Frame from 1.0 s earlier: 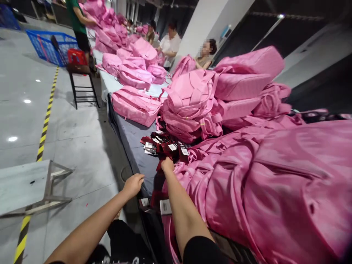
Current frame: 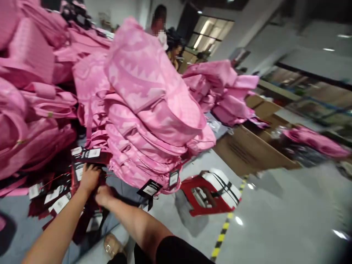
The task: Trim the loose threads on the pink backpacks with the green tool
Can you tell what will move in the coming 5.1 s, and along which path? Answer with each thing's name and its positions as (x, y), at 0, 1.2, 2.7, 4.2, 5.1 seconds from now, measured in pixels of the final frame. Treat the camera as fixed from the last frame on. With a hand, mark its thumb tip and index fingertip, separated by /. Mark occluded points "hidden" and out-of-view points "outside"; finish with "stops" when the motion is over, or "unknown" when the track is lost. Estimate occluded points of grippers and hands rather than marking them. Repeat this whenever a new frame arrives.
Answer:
small hang tag: (97, 188) (223, 179) (220, 155) (225, 154) (221, 155)
left hand: (100, 173)/(102, 173) (225, 176)/(219, 178) (219, 158)/(217, 156) (223, 154)/(222, 153) (221, 157)/(222, 158)

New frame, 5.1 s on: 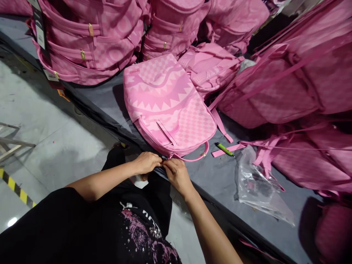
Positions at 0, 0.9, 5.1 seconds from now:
pink shark-print backpack: (168, 106) (168, 106) (167, 115)
left hand: (160, 164)/(158, 167) (156, 164)/(158, 166) (192, 140)/(187, 127)
right hand: (164, 164)/(161, 165) (164, 163)/(161, 167) (225, 150)/(230, 149)

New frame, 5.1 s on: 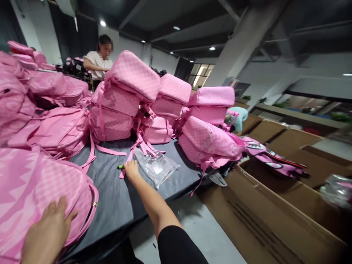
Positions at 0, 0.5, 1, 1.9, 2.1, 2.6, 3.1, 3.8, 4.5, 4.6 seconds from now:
pink shark-print backpack: (41, 202) hidden hidden (62, 262) (68, 253) (72, 239) (81, 228) (68, 250) outside outside
green thread-trimming tool: (122, 167) (127, 167) (126, 169) (125, 174) (139, 179) (106, 236) (110, 239) (105, 249) (132, 252) (138, 260)
right hand: (123, 171)/(125, 166) (126, 169)/(129, 166) (124, 177)/(124, 177) (121, 183)/(123, 181) (128, 185)/(131, 182) (112, 229)/(111, 229) (116, 230)/(111, 232) (112, 238)/(108, 236) (126, 254)/(126, 252) (126, 261)/(129, 262)

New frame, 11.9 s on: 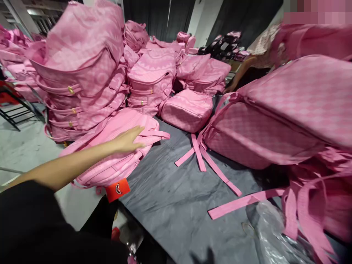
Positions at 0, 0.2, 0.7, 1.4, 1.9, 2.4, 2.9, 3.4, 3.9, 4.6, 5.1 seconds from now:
pink shark-print backpack: hidden (112, 148) (126, 235) (138, 249) (157, 255) (157, 228) (155, 237) (148, 219) (144, 211) (149, 210) (144, 206)
green thread-trimming tool: hidden hidden (140, 256) outside outside outside outside (189, 251) (179, 244) (169, 176) (216, 262)

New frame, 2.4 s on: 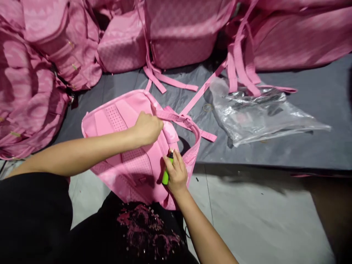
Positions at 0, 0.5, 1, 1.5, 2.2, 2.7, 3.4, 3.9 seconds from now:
pink shark-print backpack: (135, 148) (133, 153) (127, 149) (124, 148) (128, 144) (122, 144) (123, 144) (126, 147)
green thread-trimming tool: (167, 169) (177, 169) (159, 144) (154, 146) (126, 111) (167, 131) (169, 138) (171, 137)
left hand: (158, 131)/(156, 132) (146, 135)/(143, 127) (143, 133)/(145, 136) (141, 132)/(143, 135) (120, 110)/(116, 103) (151, 139)/(148, 130) (151, 137)/(147, 137) (153, 137)/(147, 136)
right hand: (168, 166)/(164, 157) (166, 158)/(166, 148) (156, 132)/(155, 132) (150, 134)/(151, 136) (128, 104)/(130, 108) (156, 127)/(160, 124) (155, 135)/(157, 136) (155, 135)/(157, 137)

